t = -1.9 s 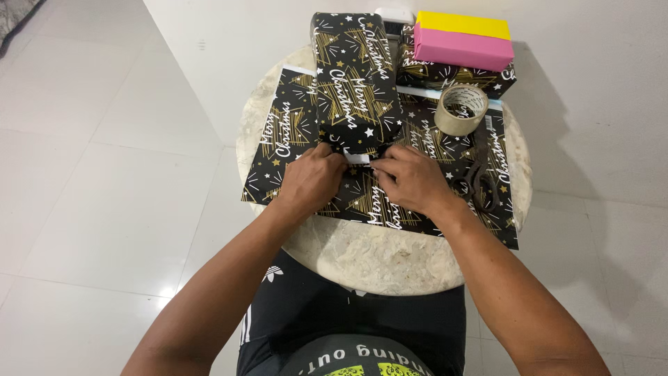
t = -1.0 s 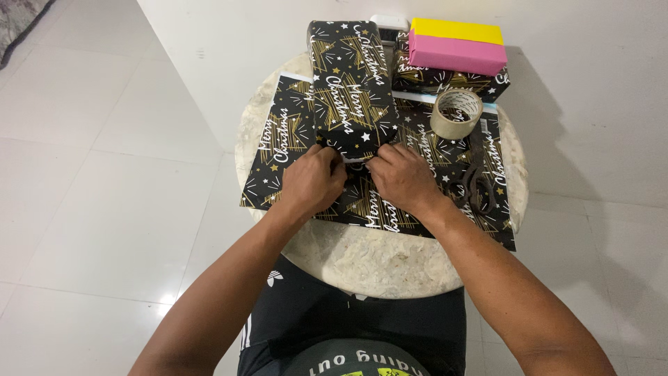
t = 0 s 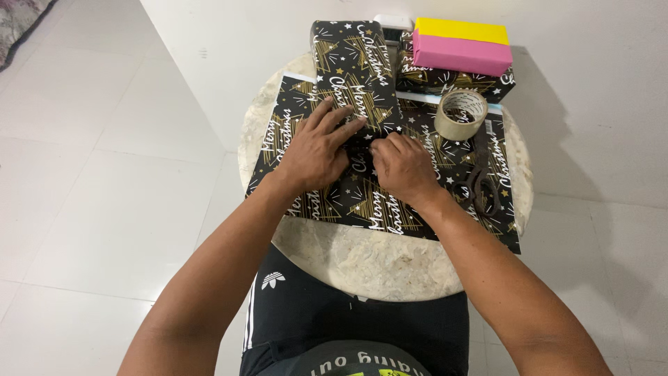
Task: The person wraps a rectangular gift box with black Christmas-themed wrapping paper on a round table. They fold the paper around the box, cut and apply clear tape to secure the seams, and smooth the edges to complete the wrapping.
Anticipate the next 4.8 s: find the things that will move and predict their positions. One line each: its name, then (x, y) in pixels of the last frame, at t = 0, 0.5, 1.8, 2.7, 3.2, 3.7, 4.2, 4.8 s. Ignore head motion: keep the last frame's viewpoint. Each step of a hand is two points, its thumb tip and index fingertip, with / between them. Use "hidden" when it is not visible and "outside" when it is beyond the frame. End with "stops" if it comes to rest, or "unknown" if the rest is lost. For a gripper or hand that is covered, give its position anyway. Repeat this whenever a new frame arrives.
left hand: (340, 157)/(362, 120) (345, 148)/(360, 121) (344, 147)/(354, 124) (354, 141)/(357, 120) (351, 147)/(360, 124) stops
right hand: (376, 152)/(376, 148) (373, 153)/(387, 130) (363, 145)/(364, 123) (371, 148)/(364, 117) (371, 147)/(365, 120) (375, 163)/(383, 111) (377, 145)/(375, 121) (396, 136)/(387, 126)

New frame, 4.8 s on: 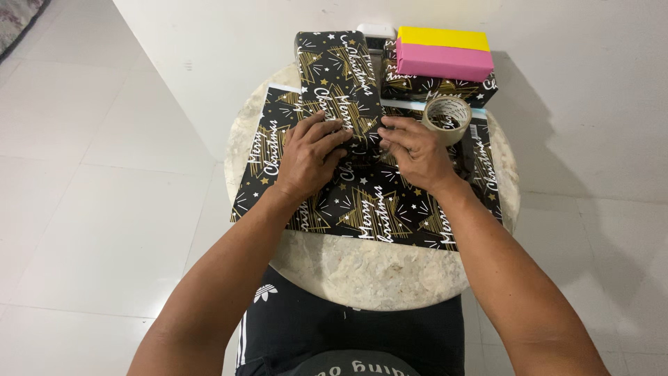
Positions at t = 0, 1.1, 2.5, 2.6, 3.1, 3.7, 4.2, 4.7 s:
roll of clear tape: (447, 120) (447, 120) (437, 122) (437, 122) (417, 134) (404, 137) (399, 155) (393, 159)
left hand: (341, 155)/(349, 133) (338, 154)/(349, 131) (365, 177)/(364, 171) (374, 179)/(373, 171) (399, 156)/(400, 120) (385, 144)/(386, 147) (390, 158)/(388, 158) (390, 160)/(388, 162)
right hand: (387, 142)/(378, 133) (356, 154)/(362, 122) (435, 141)/(439, 117) (442, 137)/(444, 114) (430, 140)/(424, 134) (455, 122)/(448, 109) (417, 138)/(420, 142) (411, 151)/(413, 148)

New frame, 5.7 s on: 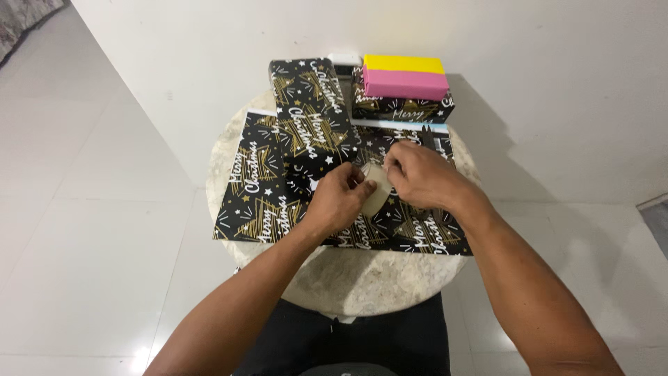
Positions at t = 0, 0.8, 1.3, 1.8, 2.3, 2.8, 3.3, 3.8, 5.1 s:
roll of clear tape: (374, 189) (371, 192) (370, 191) (372, 191) (371, 192) (370, 192) (370, 191) (366, 187) (358, 186)
dark metal scissors: (428, 141) (428, 141) (428, 141) (428, 141) (428, 141) (428, 141) (428, 141) (428, 141) (443, 154)
left hand: (373, 182)/(360, 185) (375, 181)/(362, 161) (376, 181)/(365, 154) (376, 179)/(367, 157) (376, 182)/(367, 155) (376, 183)/(367, 157) (374, 186)/(374, 166) (369, 178)/(371, 158) (359, 177)/(363, 150)
right hand: (390, 169)/(393, 168) (386, 170)/(388, 174) (388, 169)/(385, 172) (384, 165)/(382, 165) (383, 162)/(383, 166) (381, 160)/(386, 162) (387, 159)/(386, 164) (430, 160)/(429, 164) (446, 202)/(449, 166)

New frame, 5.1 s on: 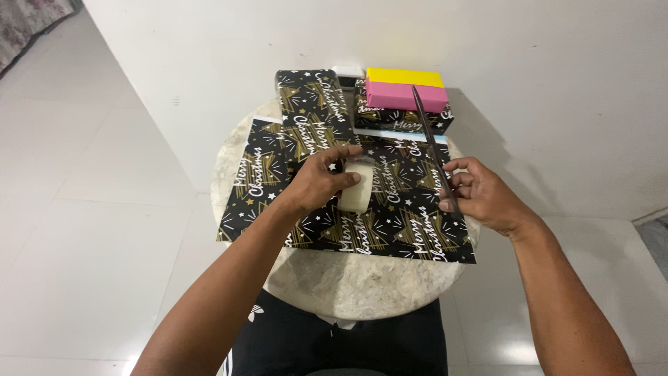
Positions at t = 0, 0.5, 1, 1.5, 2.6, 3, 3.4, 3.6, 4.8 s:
roll of clear tape: (355, 187) (349, 184) (350, 190) (351, 193) (351, 195) (351, 196) (350, 198) (341, 210) (371, 204)
dark metal scissors: (435, 155) (424, 185) (421, 185) (418, 186) (417, 188) (416, 188) (414, 190) (415, 188) (410, 168)
cut piece of clear tape: hidden hidden hidden hidden hidden hidden hidden (356, 159) (354, 137)
left hand: (356, 177)/(360, 152) (350, 172)/(353, 145) (355, 178)/(360, 151) (357, 181)/(361, 155) (357, 183)/(362, 158) (357, 184)/(363, 157) (356, 183)/(362, 153) (355, 188)/(361, 155) (363, 143)/(350, 124)
right hand: (440, 204)/(443, 170) (457, 220)/(439, 188) (447, 215)/(434, 183) (443, 219)/(428, 188) (439, 218)/(426, 187) (439, 219)/(425, 188) (434, 219)/(425, 190) (439, 219)/(431, 189) (419, 217)/(424, 166)

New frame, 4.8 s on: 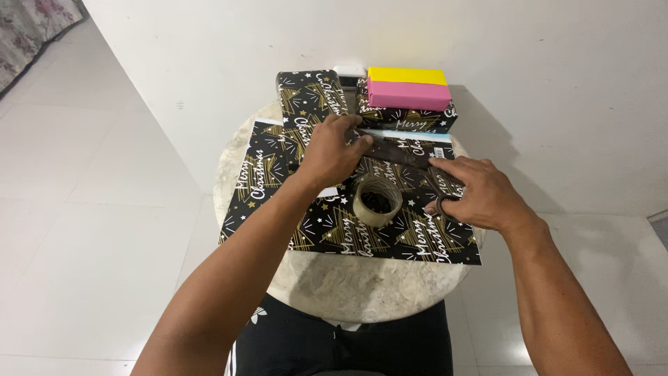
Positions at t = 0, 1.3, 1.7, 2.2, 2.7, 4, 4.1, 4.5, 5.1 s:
roll of clear tape: (377, 201) (377, 201) (374, 193) (393, 181) (407, 174) hidden hidden (416, 175) (416, 175)
dark metal scissors: (417, 164) (418, 164) (438, 183) stops
cut piece of clear tape: (360, 133) (365, 147) (366, 149) (368, 154) (372, 160) (375, 156) (375, 150) (372, 130) (368, 128)
left hand: (369, 139)/(356, 120) (357, 146)/(357, 151) (357, 149)/(357, 154) (357, 153)/(358, 161) (364, 159)/(361, 162) (368, 162)/(365, 154) (365, 152)/(361, 135) (312, 149)/(291, 126) (327, 173)/(323, 146)
right hand: (426, 213)/(431, 161) (432, 194)/(434, 172) (370, 219)/(373, 183) (386, 195)/(399, 155) (389, 169)/(402, 144) (380, 161)/(375, 145) (386, 161)/(381, 146) (369, 161)/(383, 128) (350, 168)/(377, 124)

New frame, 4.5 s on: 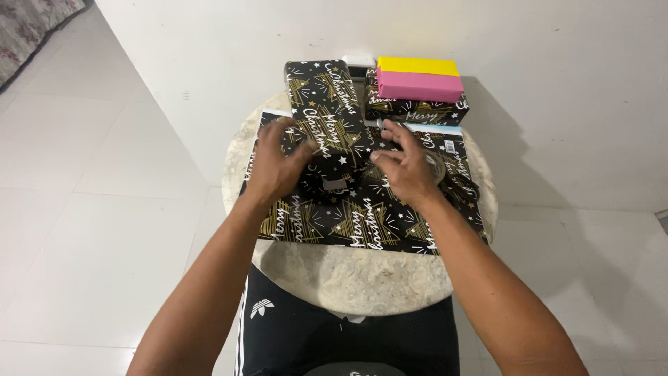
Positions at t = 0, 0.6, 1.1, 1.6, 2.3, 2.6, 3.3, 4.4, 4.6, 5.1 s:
left hand: (314, 144)/(293, 121) (331, 168)/(326, 141) (324, 167)/(324, 140) (321, 182)/(325, 180) (325, 187)/(327, 179) (325, 180)/(322, 176) (321, 168)/(323, 153) (328, 169)/(336, 148) stops
right hand: (373, 156)/(387, 122) (353, 163)/(381, 118) (353, 189)/(352, 164) (349, 188)/(347, 174) (351, 180)/(354, 165) (348, 179)/(349, 168) (349, 170)/(355, 154) (348, 167)/(358, 127) (357, 169)/(367, 143) (342, 174)/(349, 157)

